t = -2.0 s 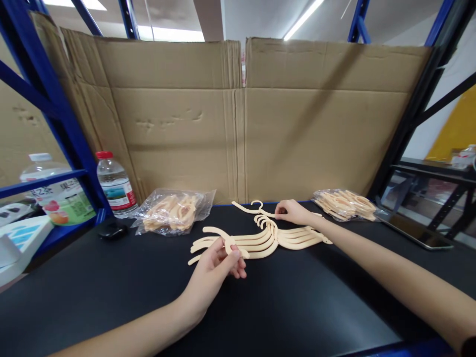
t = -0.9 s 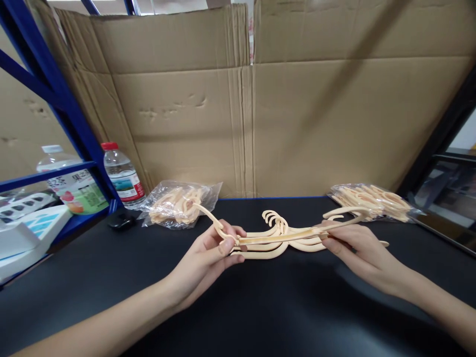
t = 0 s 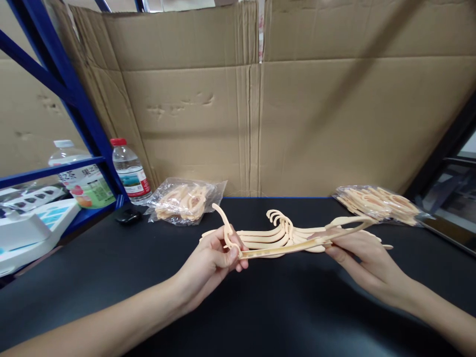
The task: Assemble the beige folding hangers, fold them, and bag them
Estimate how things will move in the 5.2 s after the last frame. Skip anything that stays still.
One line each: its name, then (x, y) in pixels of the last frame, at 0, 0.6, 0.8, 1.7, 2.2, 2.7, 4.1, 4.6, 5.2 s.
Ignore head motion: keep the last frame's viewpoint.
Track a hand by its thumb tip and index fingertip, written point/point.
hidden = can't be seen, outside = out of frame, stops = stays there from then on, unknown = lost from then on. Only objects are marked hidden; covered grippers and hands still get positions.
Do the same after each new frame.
beige folding hanger: (320, 240) (315, 239) (311, 236) (295, 238) (292, 243) (288, 229) (285, 218) stops
beige hanger end piece: (227, 229) (220, 229) (213, 231) (220, 265) (221, 249) (219, 234) (216, 222) stops
beige folding hanger: (289, 245) (289, 245) (289, 245) (289, 245) (291, 237) (288, 225) (284, 214) stops
stack of beige hangers: (284, 230) (284, 230) (284, 230) (284, 230) (284, 229) (282, 218) (282, 209) stops
smartphone: (454, 238) (454, 238) (454, 238) (454, 238) (454, 238) (454, 238) hidden hidden (472, 225)
left hand: (248, 250)/(235, 249) (245, 251)/(232, 248) (244, 245)/(231, 248) (266, 319)/(290, 291) (265, 303)/(278, 264) (265, 267)/(266, 232) (253, 239)/(261, 234) (252, 239)/(261, 237) (249, 237)/(258, 233)
right hand: (328, 246)/(322, 257) (323, 249)/(321, 260) (323, 248)/(318, 254) (310, 249)/(317, 259) (311, 249)/(304, 241) (295, 235)/(294, 214) unknown

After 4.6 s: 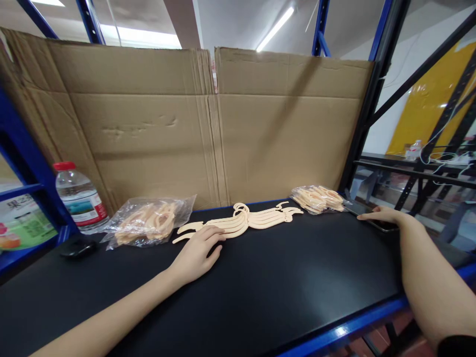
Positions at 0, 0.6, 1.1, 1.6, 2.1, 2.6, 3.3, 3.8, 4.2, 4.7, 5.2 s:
smartphone: hidden (358, 206) (367, 217) stops
left hand: (220, 245)/(228, 242) (217, 245)/(225, 240) (209, 239)/(214, 235) (212, 239)/(212, 239) (214, 239)/(216, 242) (209, 238)/(212, 236) (211, 238)/(215, 238) (206, 234)/(213, 227) (201, 232)/(209, 225) (199, 234)/(206, 226) (200, 233)/(205, 226)

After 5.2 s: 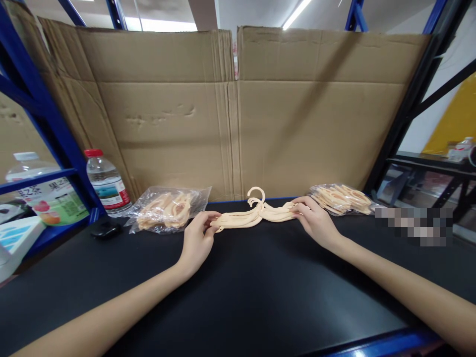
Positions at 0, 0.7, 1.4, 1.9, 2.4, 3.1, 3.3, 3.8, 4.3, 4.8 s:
beige folding hanger: (263, 212) (262, 215) (259, 262) (251, 262) (255, 253) (255, 263) stops
left hand: (215, 225)/(221, 218) (217, 224)/(220, 216) (238, 227)/(234, 223) (241, 230)/(237, 227) (251, 243)/(250, 225) (255, 246)/(255, 238) (252, 245)/(252, 239) (250, 246)/(246, 232) (248, 247)/(246, 239) (233, 259)/(251, 245)
right hand: (296, 212)/(292, 213) (297, 212)/(292, 211) (280, 228)/(284, 221) (271, 260)/(256, 252) (272, 254)/(257, 239) (271, 272)/(254, 253) (270, 267)/(255, 251) (271, 265)/(253, 250) (270, 276)/(253, 248) (274, 265)/(257, 256)

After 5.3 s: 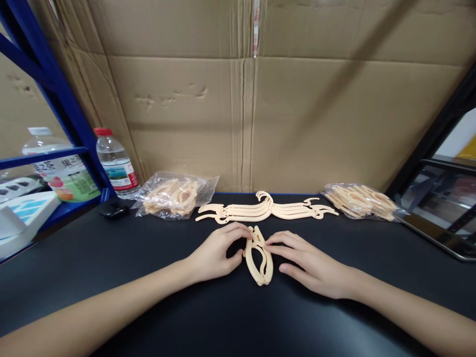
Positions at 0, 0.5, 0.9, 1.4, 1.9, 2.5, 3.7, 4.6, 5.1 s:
beige folding hanger: (271, 211) (271, 211) (271, 211) (271, 211) (271, 211) (272, 210) (286, 189) (269, 203) (268, 202)
left hand: (241, 250)/(258, 240) (238, 244)/(251, 240) (241, 246)/(250, 242) (241, 245)/(251, 241) (241, 244)/(250, 240) (237, 233)/(240, 232) (237, 234)/(240, 233) (236, 226)/(237, 201) (231, 218)/(237, 208)
right hand: (281, 269)/(262, 255) (281, 263)/(263, 251) (280, 264)/(261, 253) (280, 266)/(261, 253) (280, 267)/(260, 252) (307, 214)/(300, 210) (312, 207)/(309, 204) (302, 218)/(298, 216) (306, 213)/(302, 211)

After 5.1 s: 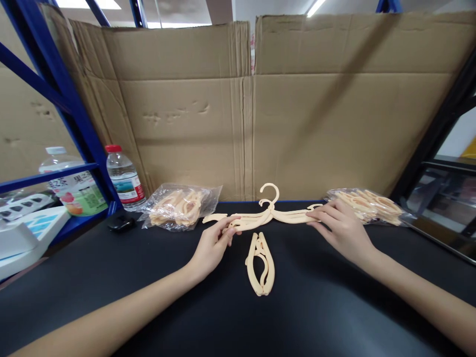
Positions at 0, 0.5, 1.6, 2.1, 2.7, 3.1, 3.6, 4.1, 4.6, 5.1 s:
beige folding hanger: (272, 210) (273, 210) (273, 220) (282, 251) (276, 257) (277, 263) (276, 269) (283, 249) (284, 256) (283, 258)
left hand: (236, 228)/(241, 217) (238, 228)/(242, 219) (241, 224)/(235, 219) (257, 233)/(250, 224) (266, 248)/(264, 236) (269, 251)/(267, 242) (268, 250)/(264, 242) (262, 249)/(263, 231) (271, 304)/(277, 261) (268, 297)/(270, 256)
right hand: (311, 221)/(306, 219) (316, 215)/(313, 212) (312, 219)/(305, 209) (311, 227)/(318, 222) (296, 260)/(279, 245) (296, 279)/(274, 259) (297, 276)/(275, 265) (296, 257)/(278, 241) (292, 270)/(279, 253) (290, 294)/(273, 259)

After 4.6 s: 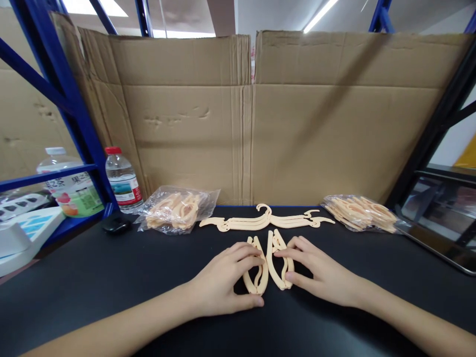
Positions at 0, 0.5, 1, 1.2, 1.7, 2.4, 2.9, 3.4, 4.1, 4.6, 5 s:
beige folding hanger: (256, 268) (253, 263) (247, 261) stops
left hand: (266, 310)/(272, 266) (263, 303)/(266, 262) (258, 303)/(261, 253) (244, 281)/(253, 245) (234, 271)/(251, 252) (235, 243)/(237, 244) stops
right hand: (287, 276)/(275, 258) (285, 300)/(269, 265) (277, 279)/(269, 260) (290, 251)/(284, 258) (294, 226)/(284, 237) (300, 243)/(286, 250) (300, 245)/(287, 253) (296, 240)/(286, 254) (296, 242)/(292, 245) (299, 230)/(305, 228) (325, 214)/(330, 209)

